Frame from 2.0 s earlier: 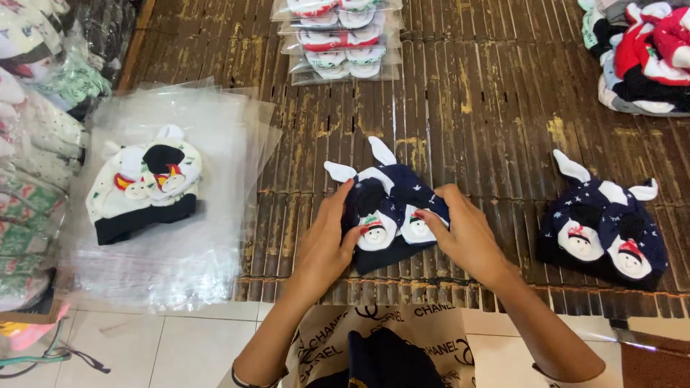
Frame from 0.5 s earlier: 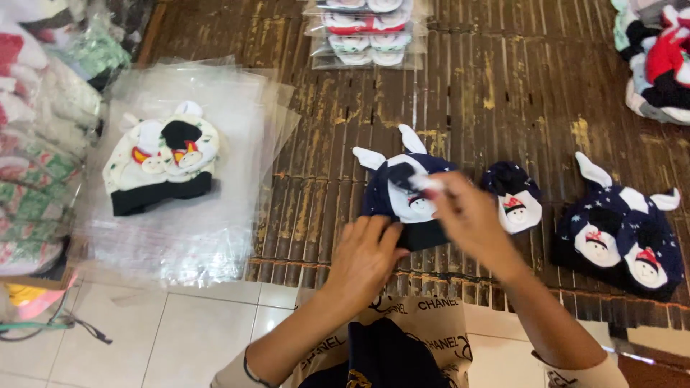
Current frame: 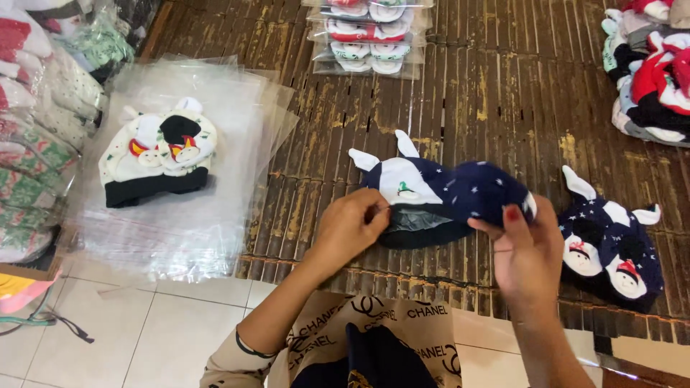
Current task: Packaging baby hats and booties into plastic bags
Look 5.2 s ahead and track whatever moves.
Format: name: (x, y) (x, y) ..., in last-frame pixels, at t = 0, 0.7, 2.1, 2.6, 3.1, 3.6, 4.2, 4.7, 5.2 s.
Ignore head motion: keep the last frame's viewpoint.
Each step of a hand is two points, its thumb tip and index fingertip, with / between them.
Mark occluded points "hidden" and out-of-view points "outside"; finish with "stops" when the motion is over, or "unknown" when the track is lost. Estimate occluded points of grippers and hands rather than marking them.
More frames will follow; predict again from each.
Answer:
navy baby hat with white ears: (415, 197) (413, 197) (423, 162) (425, 161) (425, 161) (418, 163) (434, 162) (423, 160) (422, 162)
navy bootie with snowman face: (491, 196) (388, 248) (402, 193) (401, 193) (409, 195) (409, 199) (410, 205) (410, 205) (402, 199)
navy bootie with snowman face: (508, 203) (508, 203) (508, 203) (508, 203) (512, 204) (514, 192) (439, 205) (450, 204) (446, 201)
left hand: (383, 216)/(384, 215) (375, 235)/(378, 231) (375, 185)/(382, 182) (378, 185)/(386, 180) (389, 189)/(389, 180) (414, 184)/(421, 180) (426, 167)/(425, 165) (411, 192)/(421, 185) (382, 205)/(387, 203)
right hand: (509, 211)/(505, 200) (395, 272)/(389, 245) (399, 222)/(398, 217) (401, 212)/(405, 210) (533, 222)/(524, 210) (525, 220)/(523, 192) (434, 223)/(421, 205) (450, 228)/(438, 201) (458, 211)/(457, 203)

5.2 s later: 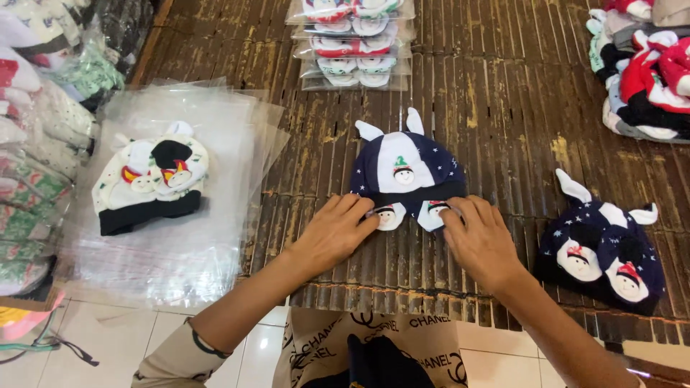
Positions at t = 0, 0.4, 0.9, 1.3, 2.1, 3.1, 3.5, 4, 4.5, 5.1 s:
navy baby hat with white ears: (408, 171) (408, 171) (408, 171) (408, 171) (408, 171) (408, 171) (408, 171) (401, 179) (453, 215) (460, 218)
navy bootie with snowman face: (387, 213) (384, 218) (385, 224) (385, 224) (385, 224) (385, 224) (385, 224) (385, 224) (459, 268) hidden
navy bootie with snowman face: (433, 212) (431, 214) (431, 222) (431, 222) (431, 222) (431, 222) (431, 222) (431, 222) (508, 244) hidden
clear plastic bag: hidden hidden hidden hidden (195, 192) (302, 166) (344, 178) (319, 156) (390, 147) (376, 164)
left hand: (370, 220)/(374, 217) (365, 228)/(373, 226) (368, 215)/(381, 194) (350, 231)/(359, 205) (241, 194)/(233, 184) (228, 187)/(227, 176) (346, 236)/(348, 226) (319, 152)/(313, 160) (418, 182)/(411, 179) (438, 206)/(442, 204)
right hand: (447, 221)/(445, 213) (440, 231)/(440, 220) (435, 215)/(427, 186) (438, 225)/(433, 197) (349, 236)/(340, 229) (319, 113)/(316, 120) (420, 124)/(415, 132) (420, 186)/(443, 170) (480, 200)/(487, 177) (423, 284)/(443, 224)

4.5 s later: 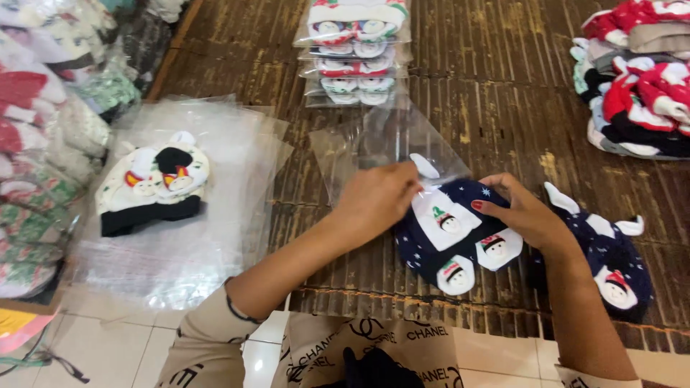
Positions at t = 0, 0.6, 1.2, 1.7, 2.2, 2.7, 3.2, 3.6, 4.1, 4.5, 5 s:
navy baby hat with white ears: (447, 221) (454, 223) (507, 208) (431, 223) (441, 227) (441, 215) (427, 223) (428, 215) (419, 222) (408, 227) (410, 209)
clear plastic bag: (388, 156) (374, 175) (359, 171) (352, 160) (357, 164) (347, 164) (355, 165) (356, 161) (349, 165) stops
left hand: (414, 189)/(408, 186) (433, 214)/(436, 212) (398, 197)/(407, 193) (395, 187)/(405, 180) (385, 187)/(401, 172) (387, 201)/(398, 191) (392, 184)/(406, 177) (396, 187)/(413, 178) (397, 195)/(404, 174) (398, 195)/(406, 187) (388, 196)/(399, 185)
right hand: (472, 208)/(478, 187) (421, 289)/(438, 230) (517, 261)/(530, 218) (452, 266)/(435, 233) (459, 273)/(444, 232) (456, 265)/(452, 219) (446, 260)/(427, 231) (447, 248)/(434, 214) (441, 253)/(420, 220) (430, 247)/(400, 208) (423, 239)/(414, 196)

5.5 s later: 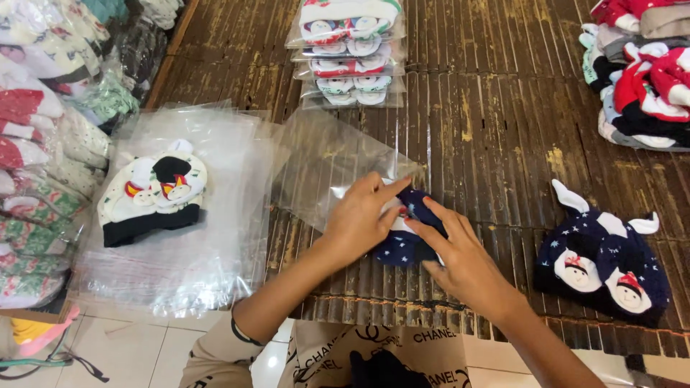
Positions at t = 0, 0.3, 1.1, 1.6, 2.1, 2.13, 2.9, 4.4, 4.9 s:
navy baby hat with white ears: (408, 228) (405, 227) (407, 213) (418, 207) (425, 195) (426, 196) (428, 200) (434, 190) (441, 179)
navy bootie with snowman face: hidden (436, 251) (433, 245) (435, 257) (416, 234) (415, 233) (403, 242) (410, 224) (421, 206)
navy bootie with snowman face: hidden hidden (452, 234) (457, 236) (453, 236) (451, 237) (442, 244) hidden hidden
clear plastic bag: (340, 170) (337, 171) (358, 177) (379, 164) (402, 144) (406, 143) (437, 162) (436, 169) (434, 163)
left hand: (399, 210)/(410, 182) (384, 210)/(387, 179) (411, 228)/(419, 196) (428, 241)/(452, 216) (398, 242)/(412, 216) (397, 240)/(412, 217) (384, 225)/(392, 217) (381, 206)/(384, 204) (395, 211)/(394, 211)
right hand: (431, 261)/(409, 225) (429, 265)/(411, 223) (418, 270)/(432, 215) (462, 215)/(470, 190) (464, 215)/(464, 187) (465, 216)/(465, 190) (468, 242)/(467, 227) (404, 235)/(411, 192) (418, 213)/(427, 173)

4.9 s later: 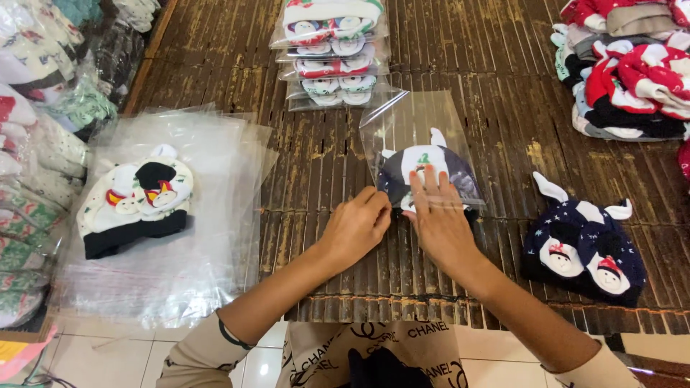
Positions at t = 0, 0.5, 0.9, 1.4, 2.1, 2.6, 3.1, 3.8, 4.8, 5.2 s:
navy baby hat with white ears: (427, 178) (420, 179) (415, 188) (408, 202) (405, 196) (394, 190) (397, 203) (391, 195) (386, 190) (384, 192)
navy bootie with snowman face: (409, 205) (416, 215) (419, 221) (407, 245) hidden hidden hidden hidden (383, 225) (374, 231)
navy bootie with snowman face: hidden (444, 217) (436, 231) (432, 245) hidden hidden hidden hidden (413, 216) (406, 227)
clear plastic bag: (420, 162) (415, 163) (410, 161) (399, 184) (400, 194) (386, 186) (390, 198) (390, 204) (388, 206) (390, 211)
left hand: (384, 210)/(383, 210) (405, 233)/(417, 194) (393, 218)/(415, 204) (395, 253)/(410, 230) (415, 223)/(424, 195) (423, 246)/(440, 216) (411, 252)/(425, 209) (434, 270)/(448, 243) (355, 247)/(355, 247) (339, 251)/(338, 248)
right hand: (406, 211)/(414, 172) (454, 239)/(459, 222) (458, 227)/(455, 204) (436, 274)/(433, 212) (410, 265)/(413, 231) (386, 251)/(388, 222) (407, 257)/(398, 221) (384, 228)/(373, 204) (454, 212)/(454, 216) (461, 220)/(457, 227)

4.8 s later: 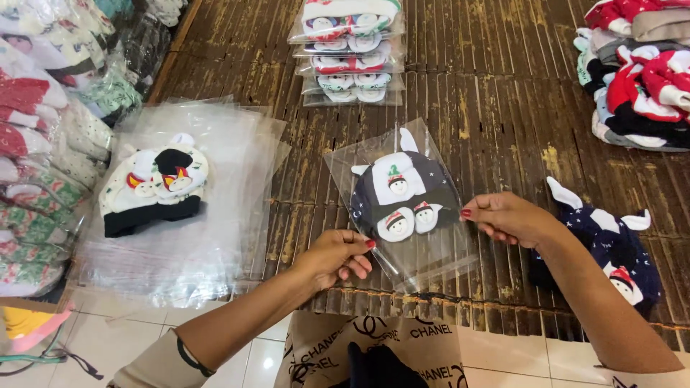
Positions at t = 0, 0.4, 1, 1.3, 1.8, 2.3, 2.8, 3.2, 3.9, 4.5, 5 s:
navy baby hat with white ears: (400, 189) (398, 190) (399, 173) (389, 180) (402, 176) (483, 66) (446, 75) (444, 69) stops
navy bootie with snowman face: (396, 223) (386, 229) (384, 199) (376, 212) (382, 208) (455, 103) (431, 100) (430, 89) stops
navy bootie with snowman face: (426, 216) (418, 226) (417, 200) (406, 211) (413, 213) (477, 108) (456, 101) (454, 90) stops
clear plastic bag: (401, 205) (403, 209) (399, 179) (391, 181) (405, 182) (481, 67) (445, 79) (446, 72) stops
navy baby hat with white ears: (606, 253) (606, 253) (606, 253) (606, 253) (606, 253) (606, 253) (606, 253) (606, 253) (576, 207) (406, 216) (397, 212)
navy bootie with red-hatted snowman: (576, 258) (576, 258) (576, 258) (576, 258) (576, 258) (576, 258) (576, 258) (576, 258) (464, 244) (390, 235) (384, 231)
navy bootie with red-hatted snowman: (623, 275) (623, 275) (623, 275) (623, 275) (623, 275) (623, 275) (623, 275) (623, 275) (517, 242) (429, 215) (436, 206)
left hand: (366, 243)/(366, 244) (351, 246)/(350, 243) (338, 210)/(342, 216) (339, 239)/(340, 227) (365, 188)/(352, 173) (445, 83)/(448, 58) (467, 169)/(476, 161) (436, 205)/(446, 196) (416, 249)/(431, 237) (379, 234)/(369, 185) (369, 209)/(374, 195)
right hand: (468, 214)/(468, 218) (475, 222)/(471, 230) (472, 217)/(464, 214) (458, 229)/(451, 224) (444, 203)/(452, 181) (501, 108)/(511, 84) (484, 92)/(485, 79) (548, 139)/(542, 137) (588, 214)/(596, 191) (448, 215)/(444, 204) (456, 207)/(460, 194)

